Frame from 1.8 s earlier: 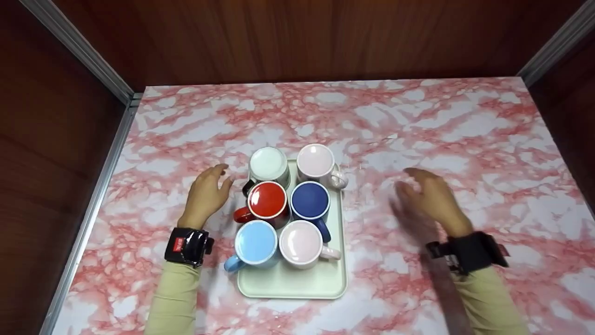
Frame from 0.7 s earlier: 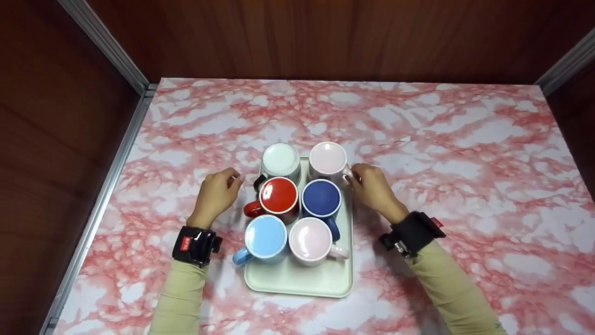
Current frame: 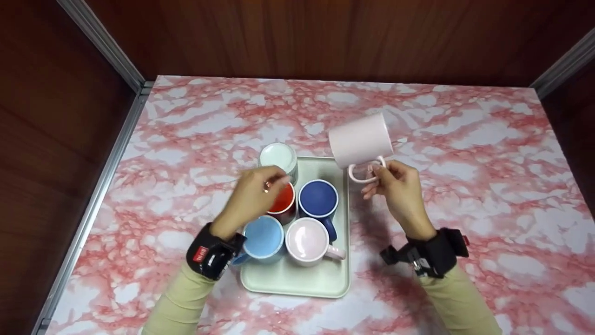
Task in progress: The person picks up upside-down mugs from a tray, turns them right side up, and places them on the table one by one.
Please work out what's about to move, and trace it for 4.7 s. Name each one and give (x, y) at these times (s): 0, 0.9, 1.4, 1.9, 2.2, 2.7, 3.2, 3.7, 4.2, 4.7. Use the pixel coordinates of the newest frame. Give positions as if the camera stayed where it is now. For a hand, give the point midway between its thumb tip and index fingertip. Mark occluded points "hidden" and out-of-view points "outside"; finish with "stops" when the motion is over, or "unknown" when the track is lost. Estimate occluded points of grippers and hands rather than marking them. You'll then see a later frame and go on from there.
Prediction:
tall pale pink mug: (360, 140) (360, 154) (354, 156) (338, 157) (301, 146) (237, 123) (230, 130) (244, 137) stops
left hand: (294, 177) (346, 181) (343, 186) (329, 186) (294, 173) (242, 146) (233, 147) (245, 152) stops
right hand: (376, 167) (366, 189) (360, 192) (359, 198) (388, 191) (417, 193) (433, 200) (435, 203) stops

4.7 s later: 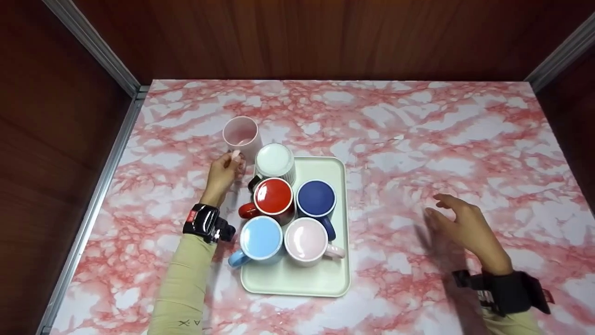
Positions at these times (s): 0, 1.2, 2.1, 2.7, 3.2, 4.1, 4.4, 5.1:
white ribbed mug with black handle: (275, 164) (275, 164) (273, 155) (277, 142) (292, 146) (331, 165) (343, 170) (357, 172)
left hand: (246, 154) (266, 177) (261, 163) (263, 152) (275, 157) (313, 177) (324, 183) (337, 188)
right hand: (435, 201) (442, 206) (404, 211) (380, 208) (372, 211) (352, 217) (347, 218) (350, 209)

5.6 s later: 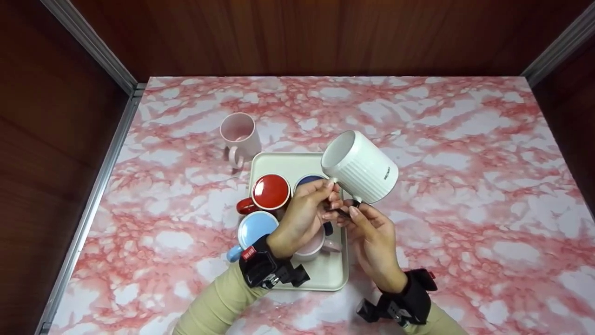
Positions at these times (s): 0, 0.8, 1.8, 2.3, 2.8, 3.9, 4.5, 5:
white ribbed mug with black handle: (360, 167) (369, 162) (365, 160) (369, 152) (366, 135) (339, 117) (330, 123) (322, 126)
left hand: (341, 184) (349, 183) (344, 188) (326, 172) (293, 165) (230, 155) (222, 170) (223, 175)
right hand: (353, 203) (368, 203) (370, 201) (377, 193) (378, 174) (350, 142) (340, 142) (333, 143)

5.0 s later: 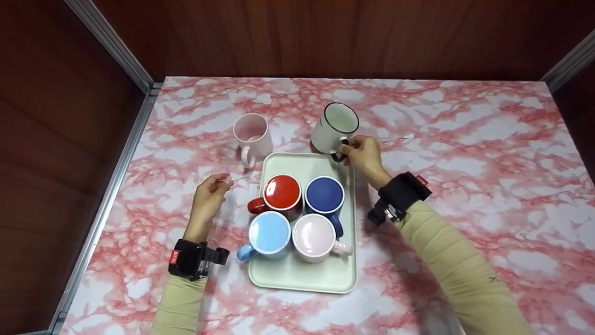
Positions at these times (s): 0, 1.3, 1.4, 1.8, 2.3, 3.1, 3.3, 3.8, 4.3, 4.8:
white ribbed mug with black handle: (335, 128) (302, 127) (299, 127) (293, 127) stops
left hand: (235, 175) (241, 177) (241, 177) (241, 178) (241, 179) (249, 174) (251, 174) (260, 183) (264, 196) (267, 200)
right hand: (345, 145) (315, 146) (313, 147) (304, 148) (301, 158) (334, 156) (338, 156) (351, 158) (358, 164) (359, 171)

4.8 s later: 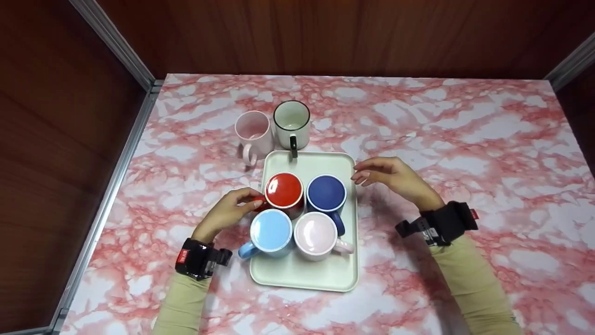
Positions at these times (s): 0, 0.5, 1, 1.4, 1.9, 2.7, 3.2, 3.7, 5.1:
red mug: (284, 195) (284, 195) (285, 195) (286, 194) (286, 192) (283, 187) (281, 180) (279, 173) (317, 177)
left hand: (268, 198) (269, 199) (270, 201) (270, 200) (269, 198) (265, 191) (262, 183) (258, 180) (289, 189)
right hand: (362, 169) (369, 174) (378, 180) (380, 184) (380, 186) (380, 188) (380, 189) (378, 193) (347, 219)

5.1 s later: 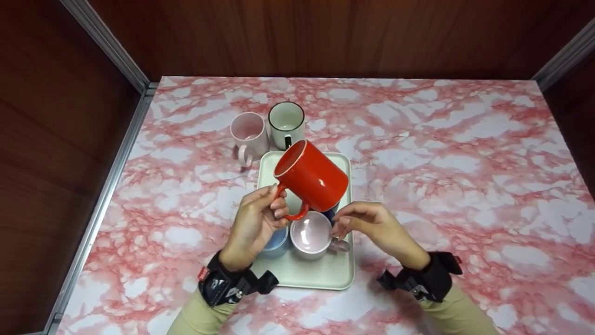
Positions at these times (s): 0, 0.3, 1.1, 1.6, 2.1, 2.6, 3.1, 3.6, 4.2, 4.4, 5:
red mug: (311, 176) (318, 173) (331, 173) (335, 175) (340, 174) (342, 173) (343, 172) (351, 166) (370, 149) (375, 143) (382, 135)
left hand: (285, 188) (293, 187) (307, 190) (313, 191) (319, 193) (322, 195) (328, 197) (324, 191) (289, 178) (273, 175) (241, 177)
right hand: (342, 216) (329, 219) (325, 210) (330, 210) (337, 212) (343, 211) (350, 209) (360, 203) (376, 187) (379, 179) (387, 167)

